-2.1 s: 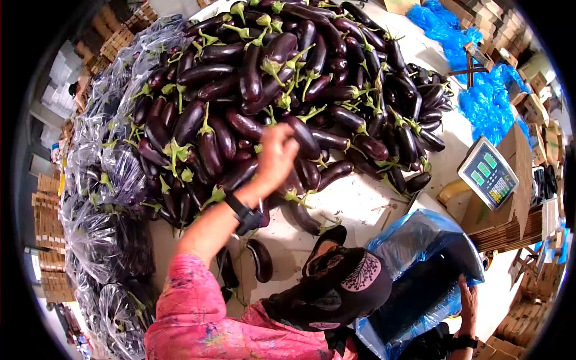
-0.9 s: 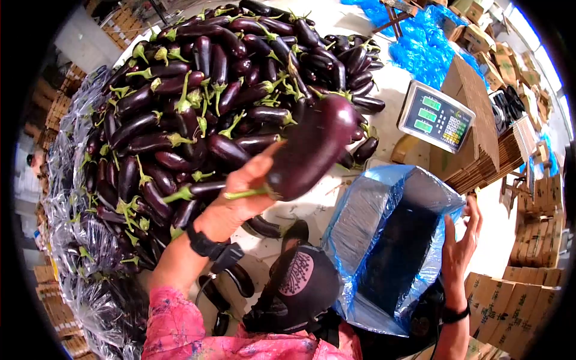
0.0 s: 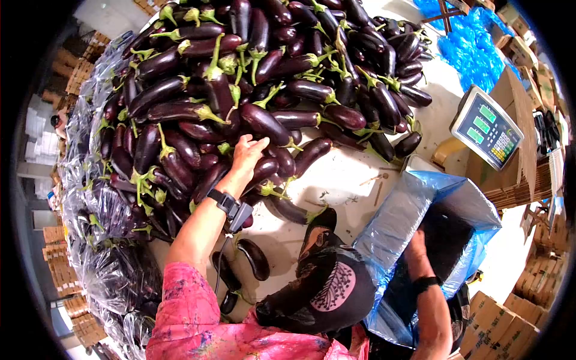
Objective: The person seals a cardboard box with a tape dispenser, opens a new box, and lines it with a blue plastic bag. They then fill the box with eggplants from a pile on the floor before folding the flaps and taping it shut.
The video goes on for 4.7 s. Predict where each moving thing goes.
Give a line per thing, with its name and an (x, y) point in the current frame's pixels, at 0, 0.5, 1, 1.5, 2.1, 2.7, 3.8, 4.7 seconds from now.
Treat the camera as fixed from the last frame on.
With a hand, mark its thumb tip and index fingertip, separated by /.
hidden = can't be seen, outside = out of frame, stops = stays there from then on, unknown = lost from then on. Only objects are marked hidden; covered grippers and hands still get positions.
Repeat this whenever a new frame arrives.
purple eggplant: (345, 116) (353, 118) (360, 123) (436, 238) hidden hidden hidden hidden
purple eggplant: (311, 90) (311, 90) (311, 90) (311, 90) (315, 95) (423, 181) (394, 271) hidden
dark purple eggplant: (345, 90) (345, 90) (345, 90) (345, 90) (345, 90) (345, 90) (345, 90) (449, 217)
left hand: (268, 138)/(252, 135) (342, 129)/(353, 104) (354, 108)/(361, 112) (420, 198)/(421, 194) (306, 108)/(312, 84) (414, 198)/(419, 168) (338, 133)/(336, 126) (420, 244)/(428, 231)
right hand: (406, 221)/(401, 218) (386, 227)/(398, 218) (401, 222)/(406, 219) (428, 250)/(433, 240) (409, 240)/(413, 232) (440, 239)/(447, 208) (384, 267)/(391, 262) (460, 244)/(457, 216)

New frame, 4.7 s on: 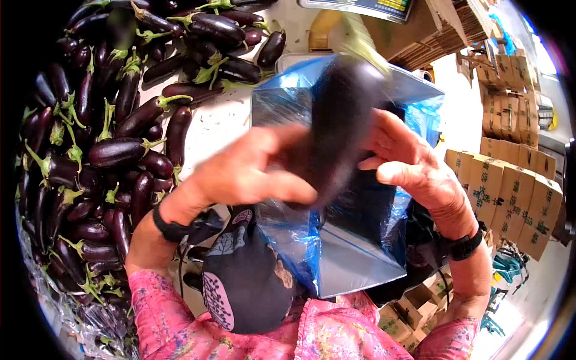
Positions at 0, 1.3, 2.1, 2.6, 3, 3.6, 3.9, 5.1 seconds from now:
dark long-stemmed eggplant: (217, 29) (219, 35) (384, 186) (350, 195) hidden hidden hidden (436, 260)
glossy purple eggplant: (142, 198) (142, 198) (142, 198) (142, 198) (142, 198) (142, 198) (142, 198) (426, 251)
left hand: (311, 197)/(323, 160) (206, 20)/(198, 23) (394, 191)/(390, 160) (365, 181)/(356, 164) (334, 184)/(344, 159) (205, 222)/(203, 215) (178, 243)/(169, 232) (424, 249)/(469, 217)
right hand: (381, 169)/(358, 114) (345, 190)/(351, 182) (415, 181)/(407, 158) (403, 165)/(401, 160) (369, 160)/(370, 154) (355, 157)/(358, 128) (353, 155)/(363, 124) (489, 194)/(475, 190)

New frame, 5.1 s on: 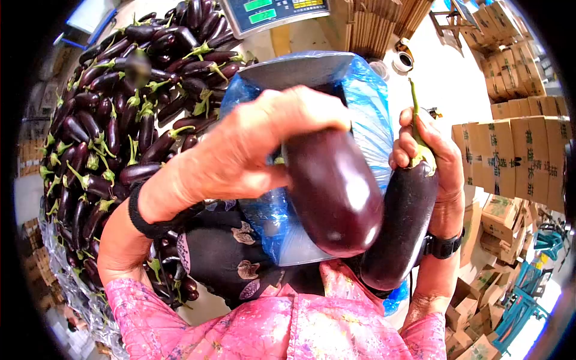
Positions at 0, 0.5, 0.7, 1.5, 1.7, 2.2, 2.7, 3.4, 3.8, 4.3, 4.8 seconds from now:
dark long-stemmed eggplant: (401, 220) (394, 234) (397, 236) (340, 167) (352, 186) hidden hidden hidden hidden hidden hidden
glossy purple eggplant: (331, 189) (300, 187) (298, 190) (291, 194) stops
blemished purple eggplant: (225, 99) (225, 99) (225, 99) (225, 99) (225, 99) (225, 99) (225, 99) (216, 99) (219, 98) (147, 97) (240, 119)
left hand: (309, 180)/(341, 129) (331, 176)/(343, 171) (325, 177)/(333, 172) (297, 174)/(320, 137) (314, 166)/(327, 157) (208, 129)/(206, 114) (219, 136)/(216, 125) (229, 109)/(232, 105) (233, 114)/(236, 110) (139, 105)/(132, 93) (192, 158)/(192, 94)
right hand: (425, 116)/(404, 119) (430, 125)/(409, 125) (431, 125)/(410, 126) (339, 235)/(322, 165) (373, 169)/(356, 134) (317, 142)/(316, 103) (327, 150)/(321, 115) (321, 150)/(318, 113) (326, 151)/(319, 117) (296, 151)/(301, 122) (252, 91)/(243, 102)

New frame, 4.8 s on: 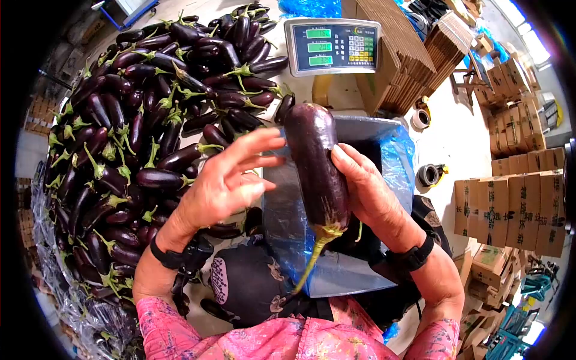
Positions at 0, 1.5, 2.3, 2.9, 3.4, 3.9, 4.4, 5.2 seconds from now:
blemished purple eggplant: (318, 167) (433, 307) hidden hidden hidden hidden hidden hidden
thick purple eggplant: (160, 178) (160, 178) (160, 178) (160, 178) (170, 150) (279, 148) (207, 256) hidden
left hand: (268, 192)/(273, 130) (241, 230)/(241, 221) (225, 294)/(225, 287) (176, 198)/(169, 199) (175, 161)/(179, 150) (277, 172)/(288, 140) (217, 274)/(205, 247) (222, 306)/(215, 309)
right hand: (337, 148)/(314, 149) (430, 306)/(434, 303) (363, 331)/(368, 321) (374, 300)/(377, 295) (463, 239)/(461, 234) (323, 210)/(314, 190) (351, 199)/(338, 179) (362, 191)/(345, 169)

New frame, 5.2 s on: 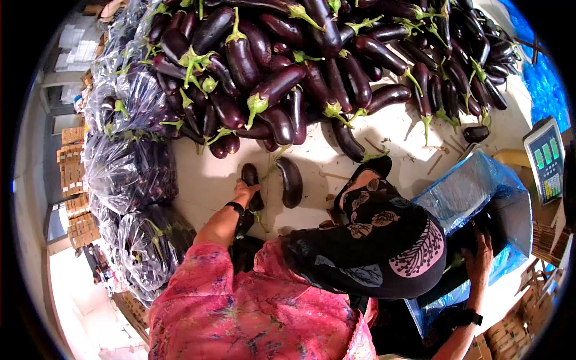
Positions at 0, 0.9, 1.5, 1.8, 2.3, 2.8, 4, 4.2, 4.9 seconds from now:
dark purple eggplant: (251, 184) (291, 175) (533, 163) (515, 251) (475, 234) (456, 231) (455, 226) stops
long purple eggplant: (382, 56) (382, 56) (382, 56) (382, 56) (382, 56) (382, 56) (407, 48) (484, 106) (445, 260)
left hand: (256, 185)/(246, 180) (283, 191)/(284, 166) unknown
right hand: (467, 253)/(478, 228) (465, 253)/(479, 230) (501, 249)/(505, 231) (507, 282)/(510, 248) (461, 256)/(474, 260) (459, 226)/(485, 208) (487, 260)/(488, 253) (492, 259)/(499, 243) (469, 245)/(462, 238)

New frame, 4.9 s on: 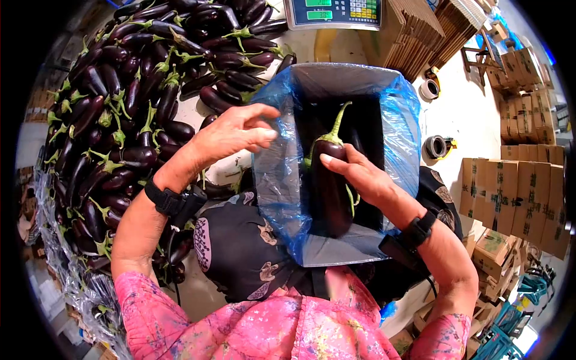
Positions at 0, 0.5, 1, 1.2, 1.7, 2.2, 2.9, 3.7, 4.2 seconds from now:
long purple eggplant: (331, 187) (318, 185) stops
reddish-purple eggplant: (216, 101) (216, 101) (216, 101) (215, 100) (189, 121) (208, 124) (219, 280) hidden hidden
slender curved eggplant: (206, 136) (206, 136) (206, 136) (206, 136) (206, 136) (206, 136) (206, 136) (207, 134) (197, 107)
left hand: (277, 135)/(278, 119) (221, 168)/(215, 156) (229, 120)/(234, 105) (236, 113)/(241, 100) (148, 106)/(165, 96) (172, 93)/(190, 91) (230, 276)/(218, 263) (212, 141)/(203, 126) (196, 105)/(200, 102)
right hand: (324, 158)/(327, 155) (314, 168)/(330, 164) (340, 205)/(357, 198) (343, 197)/(352, 197) (343, 196)/(352, 195) (343, 197)/(354, 196) (342, 197)/(352, 189) (346, 210)/(347, 206) (342, 198)/(351, 201)

